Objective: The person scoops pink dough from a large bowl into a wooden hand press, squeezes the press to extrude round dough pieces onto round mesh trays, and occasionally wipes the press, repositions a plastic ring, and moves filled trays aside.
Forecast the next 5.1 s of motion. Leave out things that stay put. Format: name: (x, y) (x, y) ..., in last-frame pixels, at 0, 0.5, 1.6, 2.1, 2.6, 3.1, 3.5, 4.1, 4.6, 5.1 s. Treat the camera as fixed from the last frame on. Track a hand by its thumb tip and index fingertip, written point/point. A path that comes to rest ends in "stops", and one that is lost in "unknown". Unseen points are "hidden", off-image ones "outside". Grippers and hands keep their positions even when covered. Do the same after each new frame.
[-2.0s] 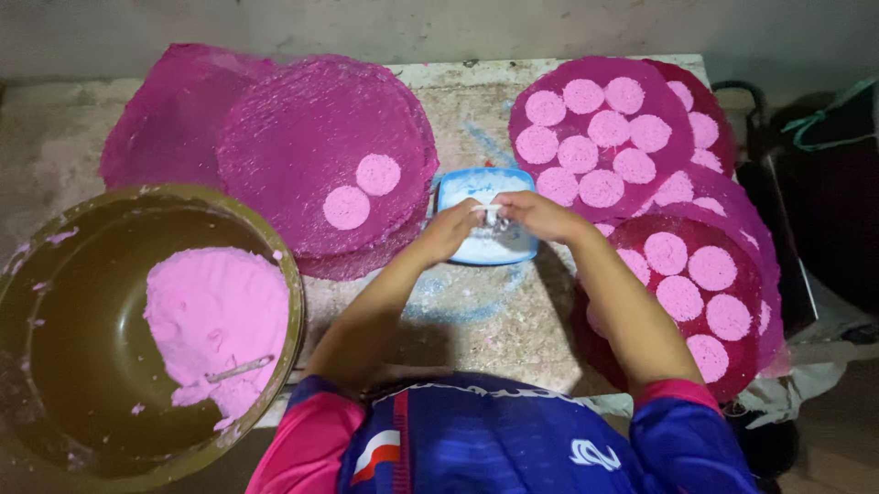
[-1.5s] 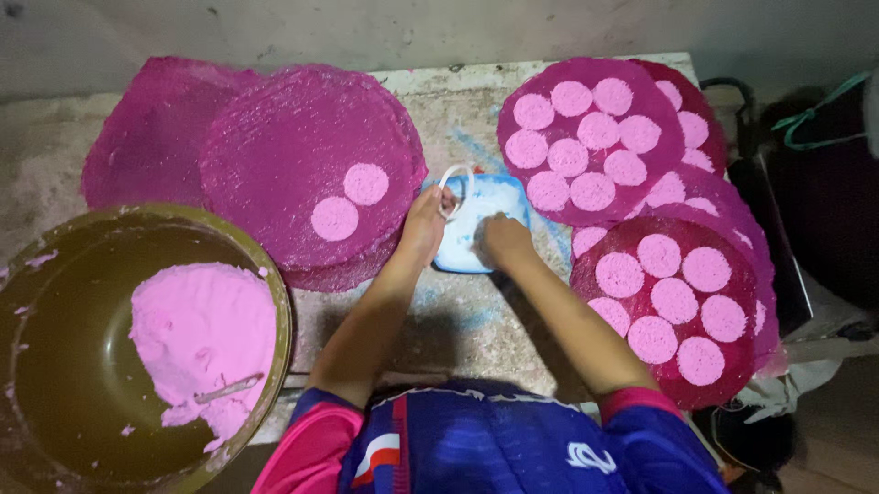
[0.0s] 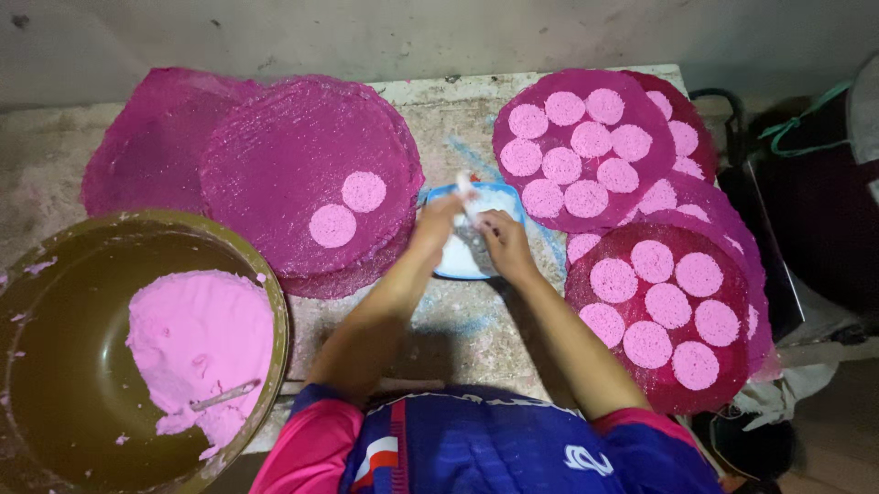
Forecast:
white plastic ring: (468, 200) (475, 202) (271, 222) (400, 264) stops
stack of round magenta mesh trays: (312, 180) (312, 180) (312, 180) (318, 178) (391, 166) (468, 241) (464, 233) stops
wooden hand press with brass nozzle: hidden hidden hidden hidden hidden hidden (370, 380) (426, 353) (415, 389) outside
left hand: (467, 192)/(479, 192) (474, 198)/(488, 192) (310, 256)/(299, 261) (304, 237)/(295, 249) (352, 257)/(335, 241) (408, 320)/(408, 299) (376, 420)/(351, 400) (441, 374)/(427, 347) (431, 403)/(441, 380) (252, 480)/(267, 452)
right hand: (477, 215)/(471, 210) (480, 219)/(477, 215) (284, 226)/(283, 223) (487, 233)/(483, 224) (505, 240)/(511, 211) (591, 273)/(585, 254) (413, 383)/(397, 353) (453, 364)/(432, 338) (483, 382)/(440, 332) outside/(329, 474)

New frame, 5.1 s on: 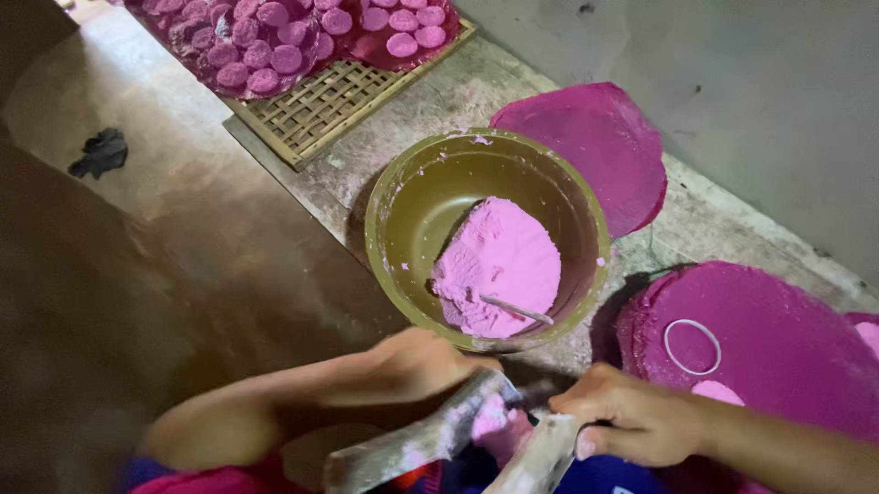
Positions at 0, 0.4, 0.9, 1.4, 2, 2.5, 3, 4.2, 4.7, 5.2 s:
wooden hand press with brass nozzle: (488, 432) (446, 316) (468, 277) (389, 234) (398, 241) (410, 218) (467, 252) (449, 229) (456, 230) (438, 186)
metal dough spatula: (516, 309) (516, 302) (516, 296) (515, 290) (532, 297) (547, 304) hidden (517, 259) (513, 254) (488, 275)
left hand: (480, 377)/(490, 368) (397, 346)/(441, 335) (452, 322)/(458, 315) (411, 276)/(412, 265) (424, 263)/(421, 248) (435, 237)/(420, 208) (485, 269)/(486, 250) (452, 239)/(456, 221) (450, 244)/(452, 218) (451, 217)/(436, 172)
right hand: (581, 448)/(583, 438) (577, 280)/(561, 271) (560, 306)/(525, 279) (510, 299)/(505, 273) (485, 286)/(488, 291) (560, 308)/(555, 312) (521, 274)/(520, 262) (567, 289)/(557, 272) (548, 278)/(536, 251) (522, 297)/(511, 271)

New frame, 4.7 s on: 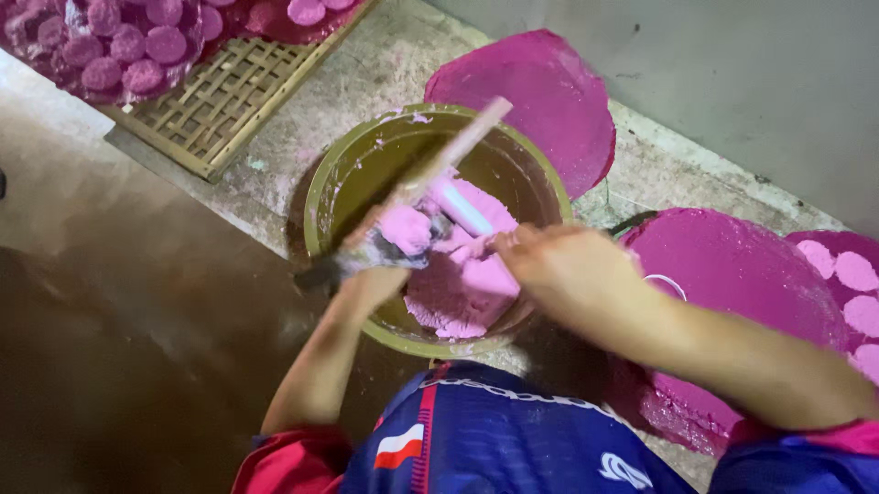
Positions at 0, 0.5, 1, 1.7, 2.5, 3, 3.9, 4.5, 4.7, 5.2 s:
stack of round magenta mesh trays: (728, 322) (728, 322) (728, 322) (728, 322) (728, 322) (695, 315) (726, 316) stops
wooden hand press with brass nozzle: (409, 220) (380, 176) (363, 159) (628, 342) (756, 375) (841, 385) (720, 367) (678, 332) (695, 328) (674, 320)
metal dough spatula: (477, 248) (452, 265) (459, 255) (465, 268) (473, 287) stops
left hand: (405, 237)/(402, 207) (400, 207)/(374, 160) (370, 181)/(359, 161) (557, 358)/(571, 322) (645, 309)/(665, 262) (595, 346)/(599, 280) (654, 264)/(690, 257) (598, 243)/(607, 244) (618, 236)/(630, 244) (603, 228)/(618, 233)
right hand: (518, 269)/(500, 241) (491, 281)/(475, 256) (484, 278)/(471, 258) (721, 373)/(739, 289) (763, 483)/(716, 413) (827, 479)/(771, 405) (783, 418)/(725, 446) (734, 362)/(712, 422) (751, 363)/(749, 419) (714, 356)/(704, 406)

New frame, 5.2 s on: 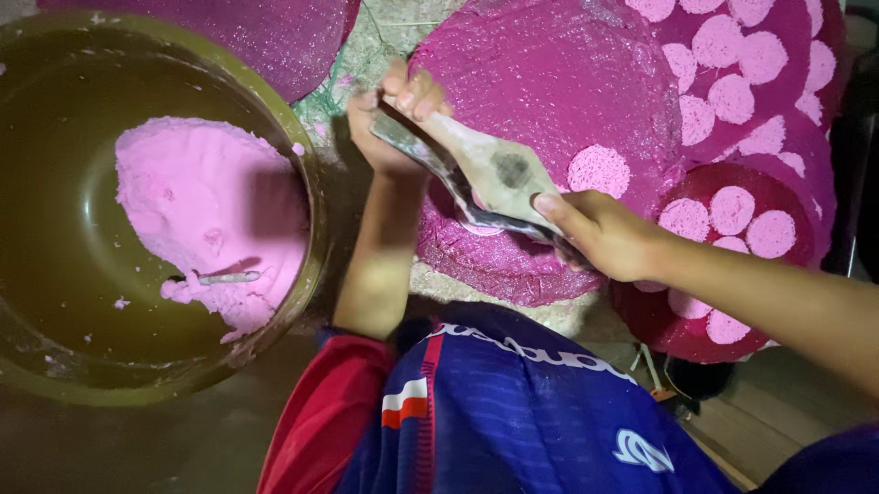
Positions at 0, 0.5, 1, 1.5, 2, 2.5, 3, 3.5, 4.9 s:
white plastic ring: (481, 213) (481, 213) (487, 202) (456, 134) (459, 164) (458, 186) (458, 186) (458, 186) (461, 172)
wooden hand press with brass nozzle: (494, 176) (515, 164) (584, 136) (679, 149) (651, 142) (512, 174) (467, 157) (453, 136) (626, 122)
left hand: (375, 97)/(393, 96) (393, 80)/(412, 78) (482, 218)/(457, 135) (442, 138)/(393, 65) (449, 198)/(457, 185) (347, 76)/(414, 78) (317, 105)/(361, 118) (295, 68)/(343, 91) (470, 207)/(439, 114)
right hand: (544, 198)/(556, 247) (565, 181)/(579, 225) (657, 214)/(598, 223) (735, 229)/(642, 195) (707, 212)/(621, 195) (569, 183)/(555, 230) (516, 166)/(537, 197) (503, 155)/(516, 160) (674, 211)/(610, 200)

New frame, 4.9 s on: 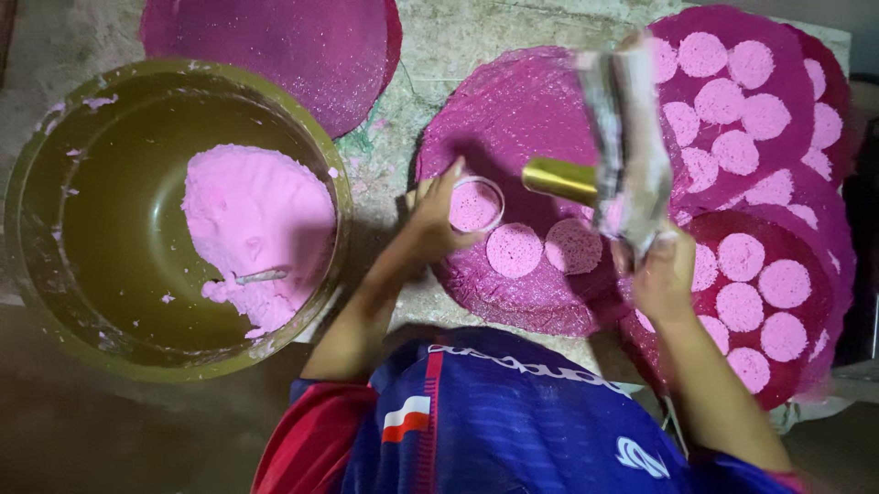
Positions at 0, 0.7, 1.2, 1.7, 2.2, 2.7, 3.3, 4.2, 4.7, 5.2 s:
white plastic ring: (475, 204) (481, 150) stops
wooden hand press with brass nozzle: (625, 165) (481, 395) (381, 432) (118, 283) (117, 281) (141, 264) (226, 256) (137, 186) (199, 216) (190, 243)
metal dough spatula: (260, 276) (260, 276) (260, 276) (296, 261) (303, 263) (312, 265) (281, 248) (240, 227) (203, 249) (151, 281)
left hand: (484, 239)/(459, 155) (474, 354)/(502, 316) (282, 384)/(286, 360) (182, 298)/(147, 275) (153, 260)/(64, 256) (178, 256)/(122, 234) (255, 252)/(238, 224) (196, 206)/(144, 177) (225, 213)/(169, 189) (221, 252)/(208, 237)
right hand: (669, 244)/(614, 236) (553, 399)/(563, 334) (489, 448)/(501, 398) (276, 240)/(256, 196) (305, 257)/(313, 256) (334, 269)/(323, 250) (280, 269)/(258, 252) (274, 228)/(254, 201) (269, 223)/(265, 214) (266, 240)/(236, 223)

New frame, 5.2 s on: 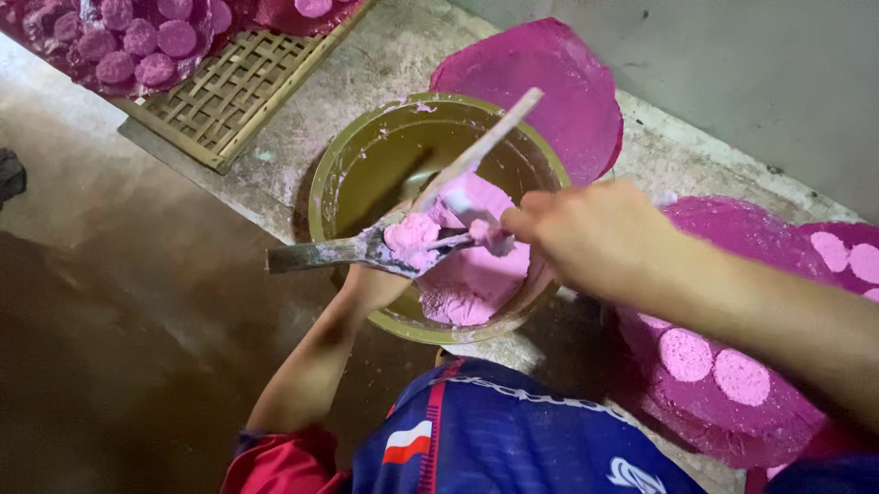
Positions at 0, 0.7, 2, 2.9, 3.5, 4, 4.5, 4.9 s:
white plastic ring: (678, 256) (678, 256) (678, 256) (678, 256) (678, 256) (678, 256) (678, 256) (657, 316)
stack of round magenta mesh trays: (725, 322) (725, 322) (725, 322) (725, 322) (725, 322) (687, 315) (694, 308) (709, 306)
wooden hand press with brass nozzle: (412, 226) (422, 231) (374, 187) (560, 280) (639, 391) (800, 400) (826, 379) (787, 368)
metal dough spatula: (460, 240) hidden (463, 216) (454, 259) (448, 287) stops
left hand: (430, 244)/(427, 228) (432, 248)/(421, 195) (400, 196)/(374, 171) (528, 329)/(532, 304) (622, 427)/(641, 392) (620, 231)/(609, 207) (582, 331)/(570, 299) (615, 355)/(625, 329)
right hand: (551, 248)/(524, 226) (475, 255)/(470, 241) (492, 241)/(474, 222) (677, 230)/(607, 168) (699, 464)/(730, 408) outside/(742, 426) (798, 475)/(762, 388) (790, 469)/(736, 397)

